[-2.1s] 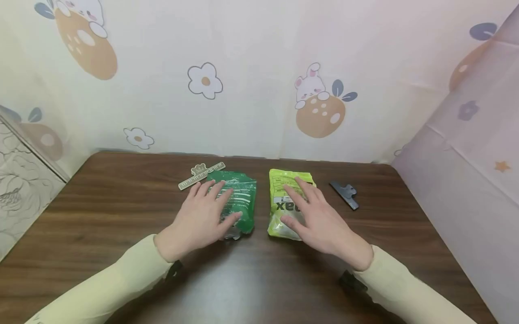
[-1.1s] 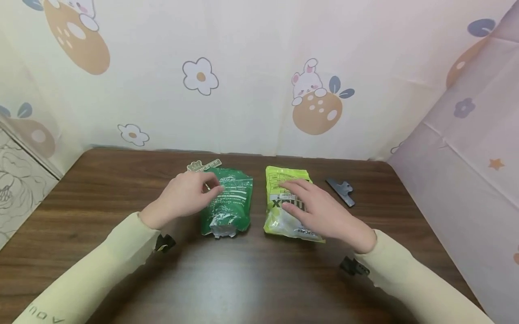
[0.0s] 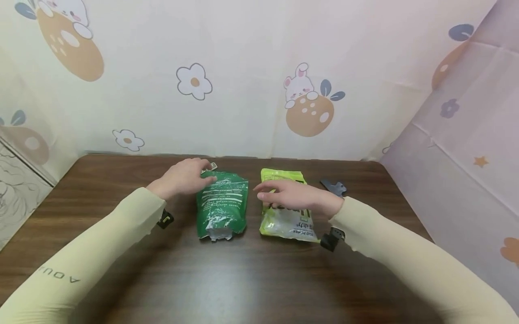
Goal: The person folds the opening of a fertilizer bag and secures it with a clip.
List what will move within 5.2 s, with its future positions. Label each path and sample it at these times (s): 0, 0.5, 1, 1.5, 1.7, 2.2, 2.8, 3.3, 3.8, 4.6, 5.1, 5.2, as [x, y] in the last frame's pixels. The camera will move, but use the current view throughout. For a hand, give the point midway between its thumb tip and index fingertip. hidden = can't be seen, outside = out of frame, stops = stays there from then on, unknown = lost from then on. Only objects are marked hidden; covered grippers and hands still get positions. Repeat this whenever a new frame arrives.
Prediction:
left hand: [221, 174] [222, 174] [218, 174] [213, 177] [210, 180] [209, 182] [211, 178] [212, 172] [211, 171] [207, 177] [209, 183] [208, 183]
right hand: [264, 194] [259, 186] [258, 183] [257, 182] [257, 182] [258, 184] [256, 184] [259, 181] [259, 184] [256, 180] stops

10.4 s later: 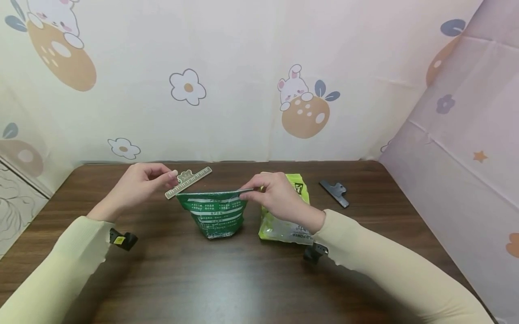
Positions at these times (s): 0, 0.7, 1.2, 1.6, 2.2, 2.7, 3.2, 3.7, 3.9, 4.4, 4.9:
cream patterned bag clip: [188, 181] [188, 181] [186, 179] [187, 179] [191, 187] [196, 185] [198, 176] [191, 171] [185, 170] hidden [187, 174]
left hand: [182, 179] [187, 178] [192, 179] [195, 179] [200, 181] [203, 180] [208, 174] [211, 172] [209, 170] [205, 166] [210, 173]

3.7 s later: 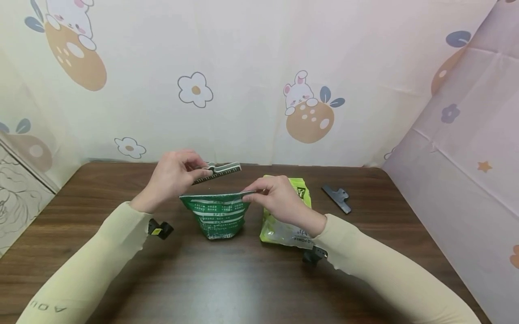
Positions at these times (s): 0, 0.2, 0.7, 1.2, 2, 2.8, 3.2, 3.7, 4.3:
cream patterned bag clip: [213, 172] [212, 171] [207, 171] [214, 176] [223, 190] [224, 193] [224, 194] [224, 194] [219, 192]
left hand: [216, 173] [214, 171] [210, 168] [215, 174] [229, 188] [230, 191] [230, 192] [230, 194] [220, 196]

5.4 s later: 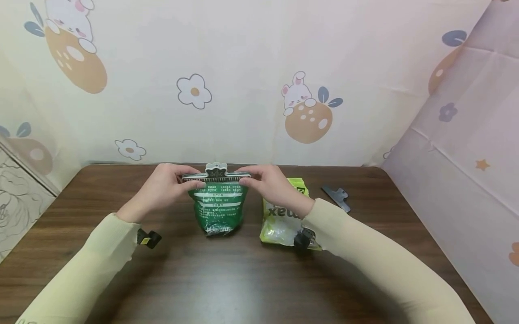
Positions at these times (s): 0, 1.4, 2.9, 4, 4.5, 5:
dark green fertilizer bag: [218, 205] [216, 211] [215, 217] [214, 219] [209, 226] [209, 226]
cream patterned bag clip: [216, 176] [215, 178] [215, 190] [213, 193] [204, 192] [204, 192]
left hand: [211, 183] [209, 185] [201, 194] [201, 193] [212, 188] [238, 180]
right hand: [244, 178] [243, 181] [246, 193] [249, 195] [265, 194] [288, 194]

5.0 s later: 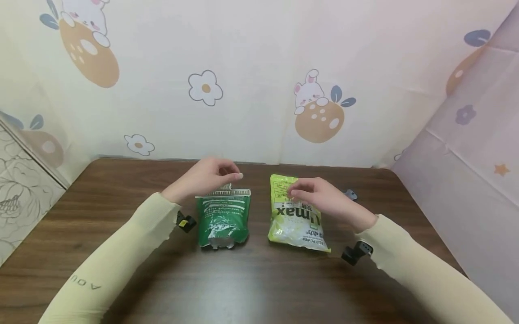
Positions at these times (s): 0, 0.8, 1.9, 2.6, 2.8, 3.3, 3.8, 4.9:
left hand: [248, 179] [284, 173] [295, 179] [296, 176] [299, 173] [303, 170] [307, 166] [311, 168]
right hand: [298, 195] [325, 207] [326, 207] [326, 209] [327, 208] [328, 206] [332, 203] [338, 201]

